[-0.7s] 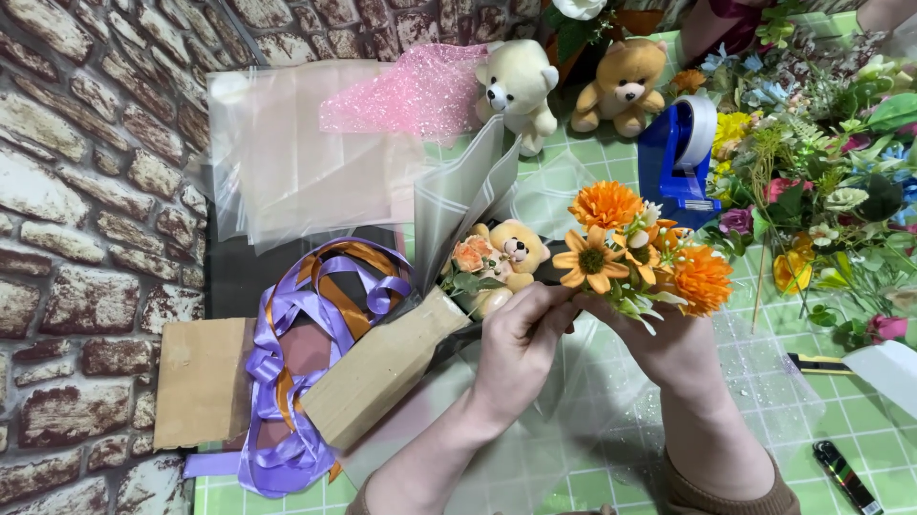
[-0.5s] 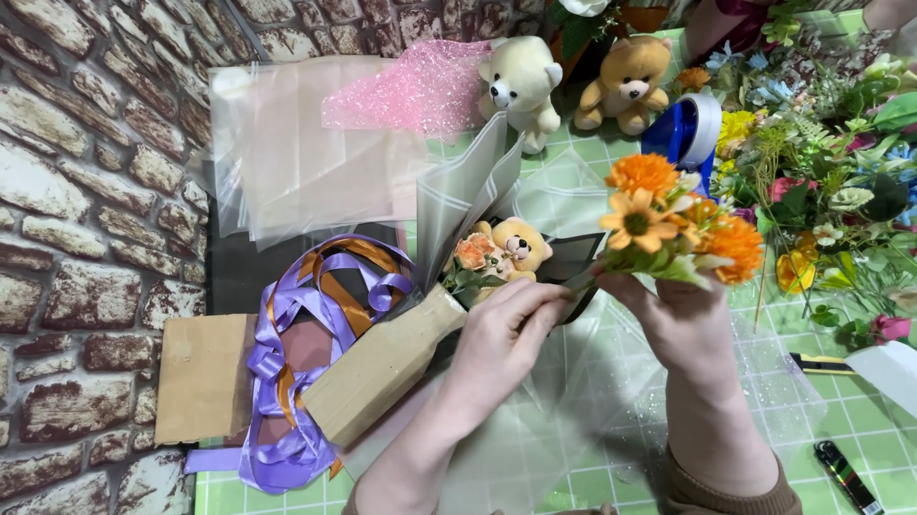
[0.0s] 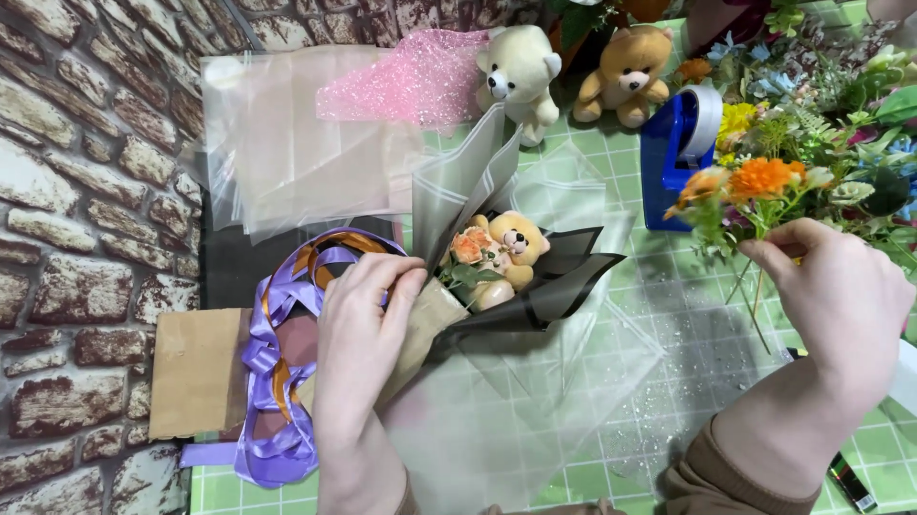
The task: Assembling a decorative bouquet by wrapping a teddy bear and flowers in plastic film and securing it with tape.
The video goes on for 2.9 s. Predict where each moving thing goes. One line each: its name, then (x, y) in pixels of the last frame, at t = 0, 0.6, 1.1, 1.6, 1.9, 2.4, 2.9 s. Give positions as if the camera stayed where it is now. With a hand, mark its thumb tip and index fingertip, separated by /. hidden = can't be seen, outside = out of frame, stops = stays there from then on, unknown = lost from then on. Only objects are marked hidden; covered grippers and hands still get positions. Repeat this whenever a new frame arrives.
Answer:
orange daisy flower bunch: (742, 197) (665, 182) (587, 214) (594, 229) (571, 233) (554, 241) (542, 247)
left hand: (419, 275)/(424, 272) (433, 334)/(409, 269) (439, 344)/(412, 290) stops
right hand: (744, 243)/(769, 256) (586, 231)/(608, 209) (531, 259)/(540, 247) (544, 262)/(554, 247) (523, 276)/(529, 252) (515, 279)/(518, 252) (509, 281)/(510, 249)

